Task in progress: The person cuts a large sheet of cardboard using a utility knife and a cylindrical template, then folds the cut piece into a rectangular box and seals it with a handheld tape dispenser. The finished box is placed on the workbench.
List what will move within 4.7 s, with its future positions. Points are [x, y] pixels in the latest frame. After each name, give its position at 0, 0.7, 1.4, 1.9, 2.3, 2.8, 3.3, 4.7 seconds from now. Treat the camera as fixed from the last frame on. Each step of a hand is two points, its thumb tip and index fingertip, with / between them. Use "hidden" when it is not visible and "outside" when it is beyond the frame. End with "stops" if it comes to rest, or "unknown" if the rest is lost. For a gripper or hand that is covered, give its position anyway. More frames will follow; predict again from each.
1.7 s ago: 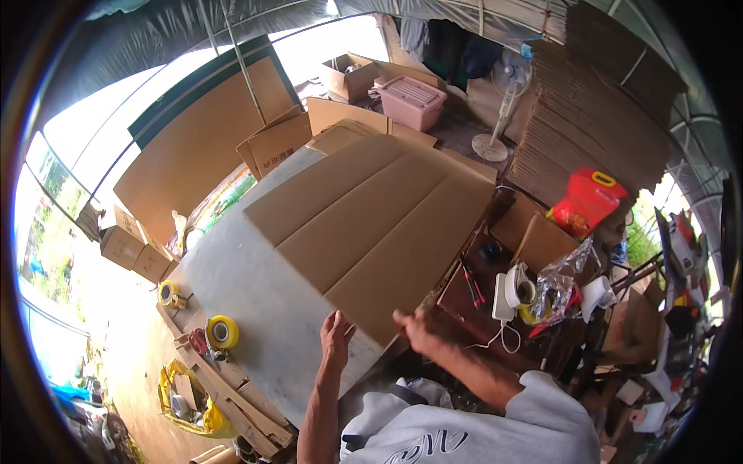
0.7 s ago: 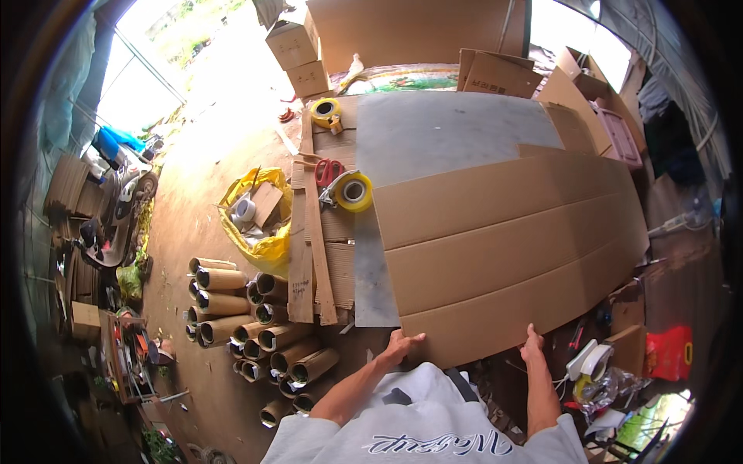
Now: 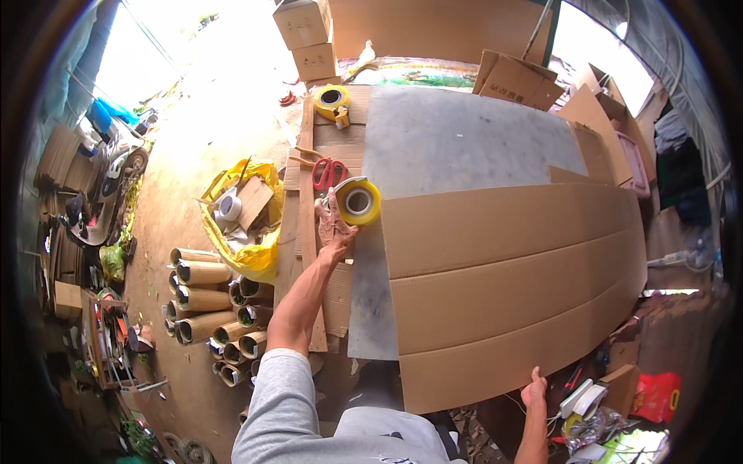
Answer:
large creased cardboard sheet: [522, 276] [499, 273] [498, 256] [502, 252] [502, 247] stops
tape dispenser with large yellow roll: [355, 202] [382, 150] stops
red and black utility knife: [574, 378] [574, 378] [574, 378] [580, 354] [579, 374] hidden hidden hidden
rolled cardboard tube with taped end: hidden hidden hidden hidden hidden [294, 408] [294, 408] [295, 389]
small white paper label: hidden hidden hidden hidden hidden hidden [271, 435] [267, 420]
left hand: [364, 224]/[329, 189] [365, 217]/[341, 199] [341, 308]/[325, 272] [342, 320]/[334, 280] [344, 321]/[335, 281] [377, 380]/[365, 363] [374, 446]/[376, 446] [284, 403]/[280, 405]
right hand: [536, 367]/[532, 363] [514, 363]/[512, 360] [442, 344]/[439, 353] [558, 357]/[577, 360] [556, 378]/[575, 375] [459, 368]/[464, 349] [404, 387]/[392, 354] [416, 368]/[401, 338]

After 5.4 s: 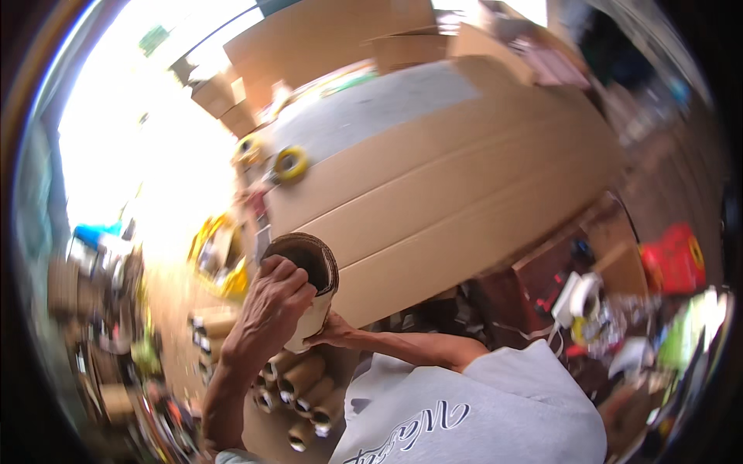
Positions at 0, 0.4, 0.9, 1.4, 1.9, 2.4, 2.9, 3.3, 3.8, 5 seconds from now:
red and black utility knife: [548, 296] [548, 296] [548, 296] [548, 296] [548, 296] [548, 296] [548, 296] [548, 296] [548, 296] [452, 243]
rolled cardboard tube with taped end: [302, 290] [359, 241] [356, 259] [356, 261] [355, 261] [354, 235] [350, 234] [345, 240] [335, 240] [332, 247]
small white paper label: [363, 331] [422, 215] [426, 232] [542, 257] stops
left hand: [307, 306]/[305, 300] [343, 276]/[344, 235] [328, 282]/[333, 255] [336, 284]/[337, 250] [321, 291]/[278, 271] [310, 274]/[287, 269] [306, 271]/[286, 266] [325, 266]/[297, 237] [327, 266]/[306, 233] [326, 271]/[305, 236]
right hand: [305, 344]/[301, 310] [347, 293]/[346, 296] [429, 229]/[429, 238] [534, 266]/[530, 271] [408, 257]/[425, 248] [397, 205]/[419, 195] [400, 200]/[417, 199] [389, 213]/[409, 211] [457, 307]/[466, 296] [449, 245]/[446, 247]

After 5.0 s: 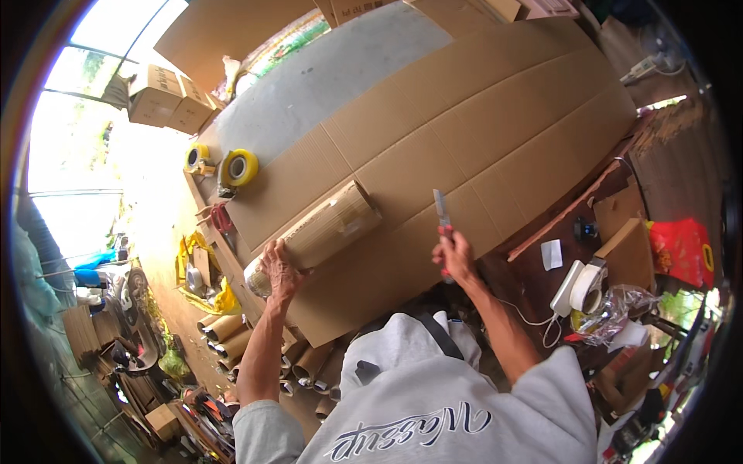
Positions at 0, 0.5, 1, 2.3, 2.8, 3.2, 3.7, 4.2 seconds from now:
red and black utility knife: [445, 234] [518, 259] [548, 268] [554, 280] [442, 249] [413, 224] [410, 213] [399, 204]
left hand: [311, 271]/[281, 241] [304, 267]/[274, 237] [298, 259]/[271, 230] [311, 264]/[284, 231] [311, 267]/[282, 238] [315, 269]/[285, 239] stops
right hand: [442, 237]/[439, 237] [517, 262]/[522, 261] [541, 315]/[548, 313] [539, 281]/[549, 278] [446, 241]/[441, 260] [412, 214]/[415, 238] [405, 209]/[408, 207] [396, 206]/[403, 204]

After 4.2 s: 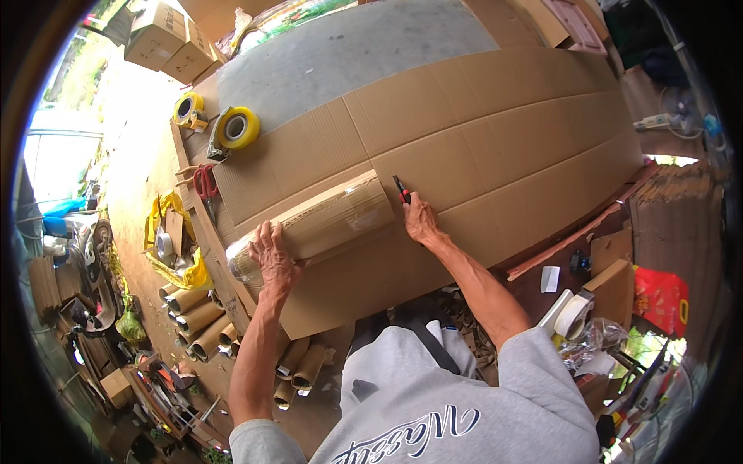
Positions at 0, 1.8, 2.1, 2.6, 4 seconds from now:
red and black utility knife: [407, 202] [408, 193] [405, 162] [375, 109] [380, 113]
right hand: [405, 204]/[411, 202] [406, 198]/[413, 197] [400, 168]/[406, 163] [370, 108]/[377, 109] [372, 113]/[382, 109]

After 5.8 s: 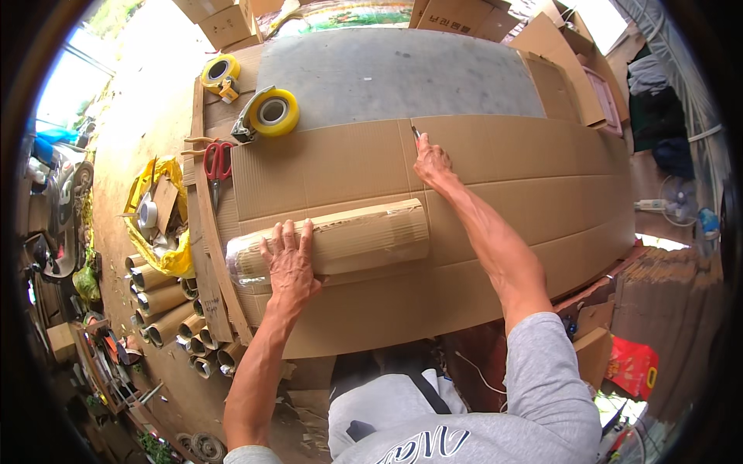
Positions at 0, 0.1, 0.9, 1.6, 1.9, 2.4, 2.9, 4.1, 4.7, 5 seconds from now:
red and black utility knife: [420, 145] [419, 148] [426, 174] [432, 211] [433, 225] [436, 248] [438, 271] [441, 318] [440, 325] [441, 336]
left hand: [323, 280]/[306, 222] [323, 280]/[306, 222] [321, 274]/[304, 218] [320, 271]/[305, 214] [319, 269]/[304, 213] [318, 266]/[304, 209] stops
right hand: [419, 148]/[423, 142] [419, 150]/[423, 145] [422, 174]/[427, 172] [429, 208]/[434, 199] [431, 229]/[437, 214] [436, 253]/[441, 231] [442, 280]/[446, 254] [444, 320]/[448, 302] [442, 325]/[447, 315] [443, 336]/[446, 327]

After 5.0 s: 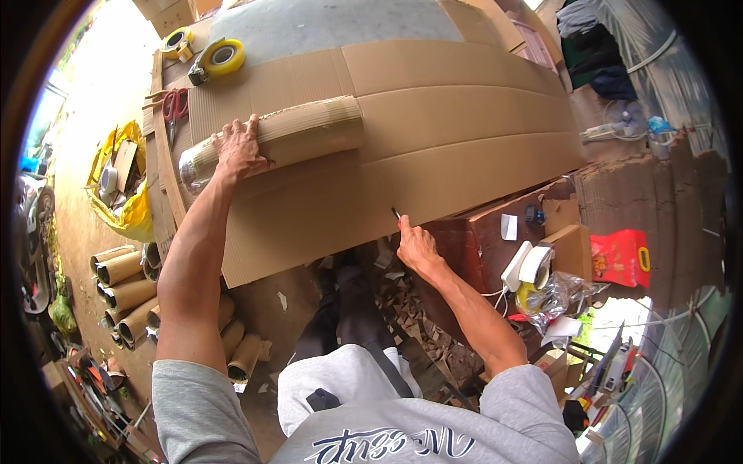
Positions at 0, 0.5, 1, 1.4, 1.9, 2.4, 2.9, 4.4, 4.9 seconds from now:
large creased cardboard sheet: [395, 132] [395, 132] [395, 132] [408, 129] [415, 129] [382, 129] [384, 122] [411, 123] [407, 131]
red and black utility knife: [401, 222] [470, 237] [518, 249] stops
rolled cardboard tube with taped end: [274, 139] [281, 139] [282, 137] [281, 137] [268, 141] [247, 145] [248, 142] [248, 141] [172, 105]
left hand: [269, 167]/[253, 115] [268, 167]/[255, 115] [262, 170]/[250, 118] [255, 176]/[243, 121] [238, 186]/[222, 128] [225, 199]/[196, 140] [226, 196]/[193, 143] [233, 181]/[203, 145] [186, 137]/[151, 141]
right hand: [405, 234]/[407, 225] [435, 318]/[435, 314] [506, 252]/[518, 252] [431, 217]/[423, 222] [443, 212]/[425, 204] [385, 238]/[366, 238] [385, 239]/[371, 238] [426, 206]/[415, 205] [460, 243]/[458, 239]

